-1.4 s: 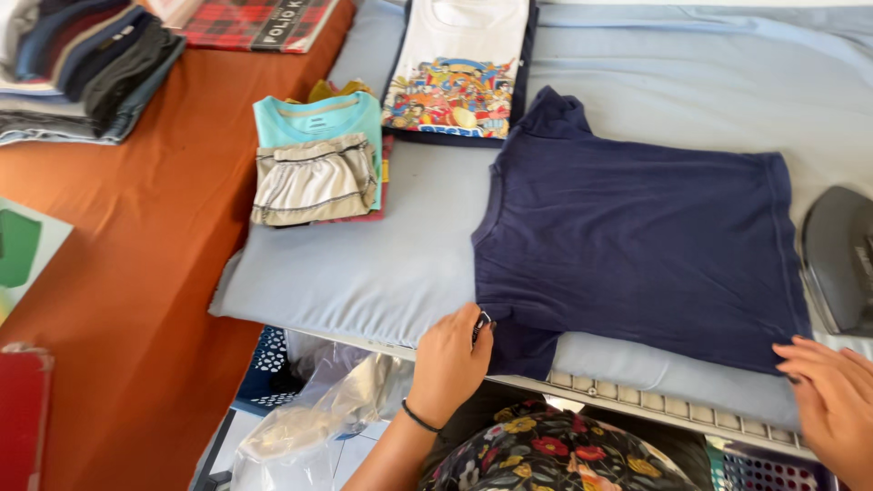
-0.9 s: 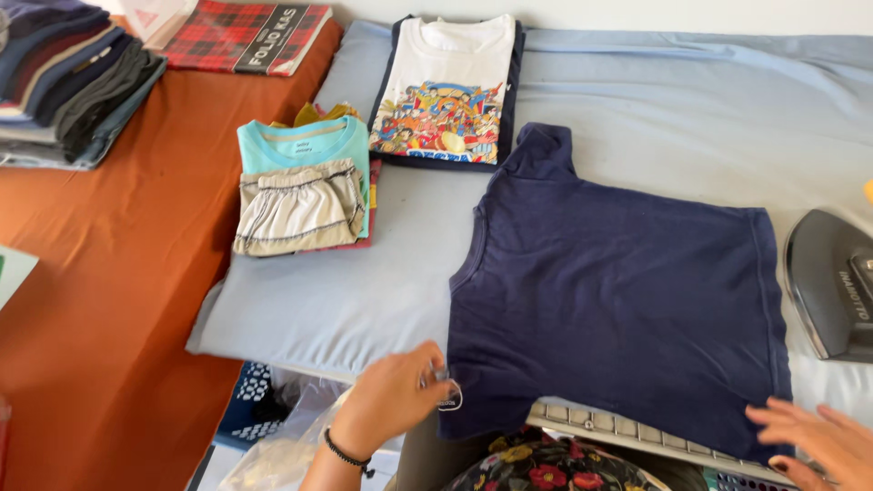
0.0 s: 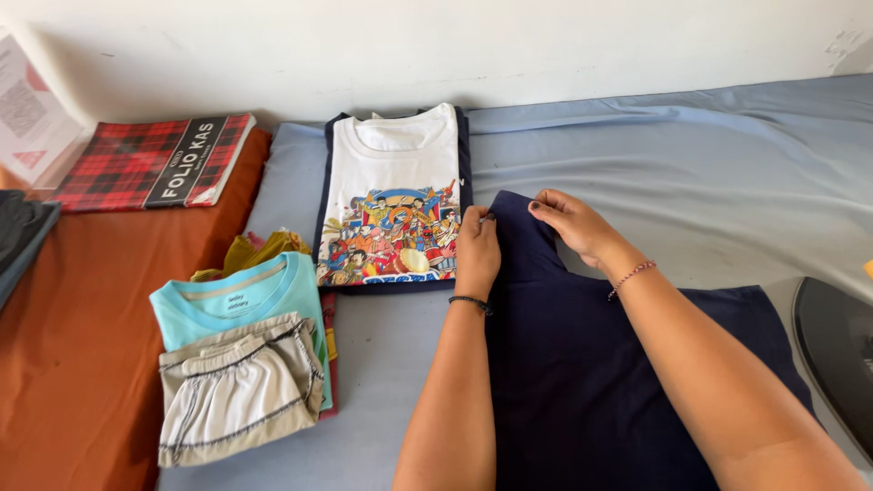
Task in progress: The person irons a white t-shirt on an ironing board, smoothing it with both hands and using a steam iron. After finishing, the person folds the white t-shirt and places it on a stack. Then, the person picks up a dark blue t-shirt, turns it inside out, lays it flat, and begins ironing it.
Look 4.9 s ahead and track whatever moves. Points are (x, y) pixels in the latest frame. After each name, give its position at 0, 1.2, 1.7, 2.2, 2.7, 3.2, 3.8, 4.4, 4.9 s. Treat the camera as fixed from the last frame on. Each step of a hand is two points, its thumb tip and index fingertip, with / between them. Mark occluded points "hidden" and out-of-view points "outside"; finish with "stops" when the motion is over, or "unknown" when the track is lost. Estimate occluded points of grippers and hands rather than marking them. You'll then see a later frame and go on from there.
dark blue t-shirt: (614, 382) (660, 408) (666, 438) (659, 459) (663, 462) (673, 453) (662, 441) (660, 449) (673, 457)
left hand: (492, 214)/(495, 215) (556, 261)/(546, 249) (576, 265)/(583, 234) outside/(488, 464) outside/(541, 432) (496, 344)/(494, 338) (494, 334)/(491, 329) (591, 335)/(583, 295) (600, 371)/(594, 315)
right hand: (528, 211)/(534, 222) (698, 321)/(704, 270) (773, 467)/(782, 400) outside outside outside/(696, 480) outside/(680, 469) (685, 392)/(670, 337) outside

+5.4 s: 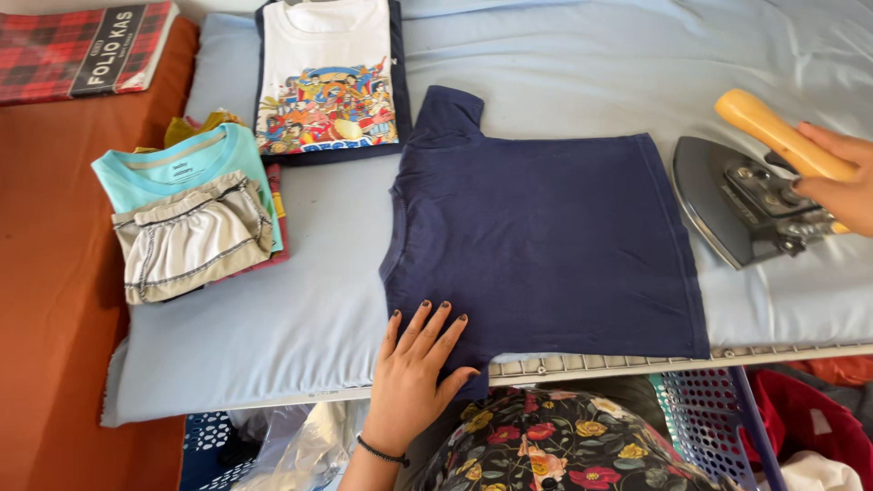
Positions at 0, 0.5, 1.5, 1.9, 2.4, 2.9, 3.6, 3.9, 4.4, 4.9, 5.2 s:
dark blue t-shirt: (543, 245) (515, 243) (517, 265) (505, 239) (519, 247) (514, 249) (523, 245) (537, 241) (530, 247) (535, 247) (537, 253)
steam iron with wooden handle: (753, 188) (612, 264) (469, 210) (496, 291) (480, 294) (476, 216) (582, 287) (651, 201) (662, 247) (666, 266) (647, 239)
left hand: (473, 368)/(464, 315) (464, 372)/(448, 325) (463, 379)/(447, 335) (460, 372)/(442, 349) (453, 372)/(441, 359) (450, 369)/(438, 357) (452, 330)/(443, 301) (482, 313)/(459, 261) (484, 321)/(464, 270) (476, 328)/(456, 280) (424, 344)/(400, 300)
right hand: (800, 185)/(805, 131) (675, 264)/(655, 217) (485, 206)/(450, 159) (525, 293)/(479, 255) (506, 293)/(457, 260) (491, 203)/(462, 165) (607, 289)/(569, 243) (674, 191)/(661, 151) (702, 256)/(675, 206) (700, 263)/(699, 220) (674, 236)/(667, 191)

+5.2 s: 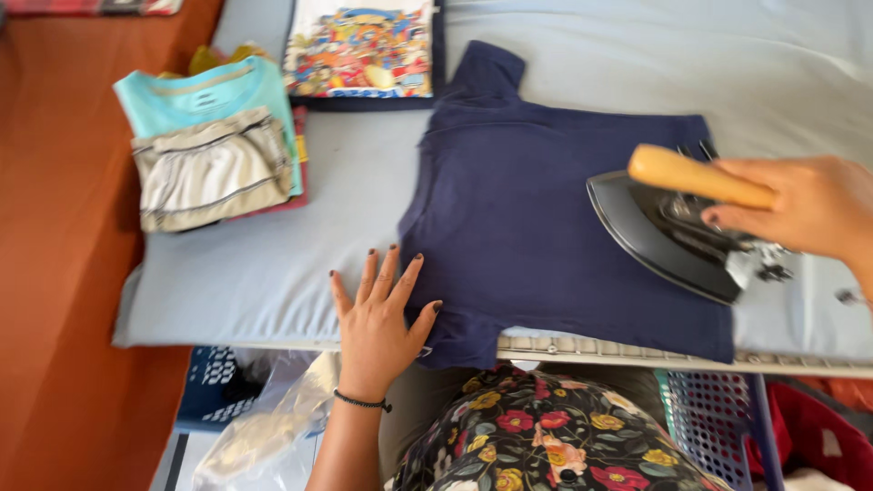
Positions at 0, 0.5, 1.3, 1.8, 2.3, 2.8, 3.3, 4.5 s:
dark blue t-shirt: (566, 221) (550, 240) (560, 228) (572, 227) (548, 223) (580, 214) (572, 218) (574, 207)
steam iron with wooden handle: (682, 221) (608, 242) (520, 274) (477, 256) (514, 267) (517, 218) (517, 146) (646, 198)
left hand: (436, 303)/(416, 255) (433, 361)/(402, 354) (444, 390)/(436, 381) (449, 394)/(441, 392) (402, 274)/(403, 270) (438, 126)/(425, 131) (432, 118)/(414, 120) (508, 77)/(508, 63)
right hand: (713, 220)/(713, 171) (641, 231)/(620, 194) (555, 270)/(524, 228) (493, 247)/(480, 200) (533, 263)/(507, 216) (531, 207)/(525, 157) (519, 128)/(523, 91) (667, 196)/(648, 157)

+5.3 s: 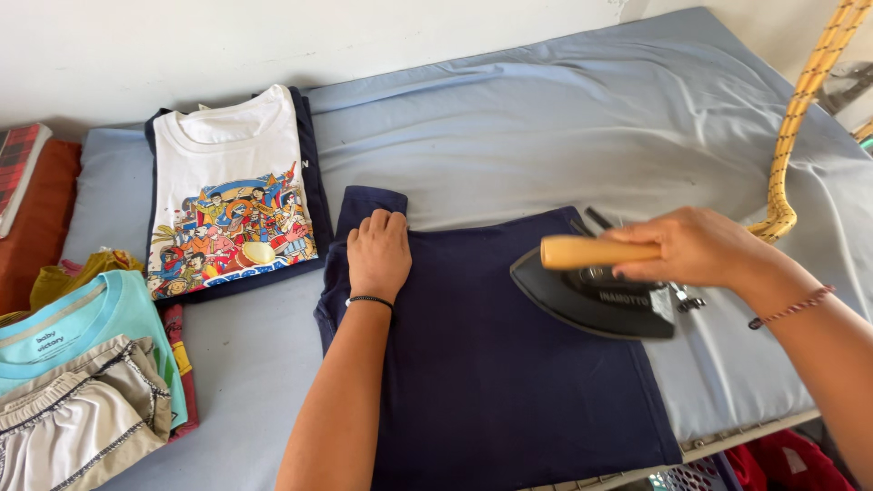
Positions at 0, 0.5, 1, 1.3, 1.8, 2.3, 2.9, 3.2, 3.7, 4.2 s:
dark blue t-shirt: (498, 355) (484, 359) (478, 368) (478, 371) (479, 376) (477, 375) (472, 393) (467, 365) (479, 385) (489, 360)
steam iron with wooden handle: (597, 280) (601, 285) (623, 373) (637, 407) (589, 314) (550, 418) (407, 348) (432, 474) (567, 326) (731, 341)
left hand: (402, 223)/(398, 228) (416, 254)/(413, 224) (381, 468)/(367, 408) (376, 480)/(360, 425) (359, 479)/(344, 428) (348, 480)/(328, 434) (328, 472)/(305, 434) (313, 477)/(305, 435) (314, 480)/(322, 438) outside/(339, 477)
right hand: (618, 278)/(604, 235) (624, 275)/(626, 236) (648, 376)/(623, 327) (665, 414)/(642, 357) (600, 309)/(606, 266) (570, 420)/(550, 362) (402, 335)/(389, 291) (450, 478)/(410, 424) (575, 314)/(584, 270) (735, 372)/(746, 324)

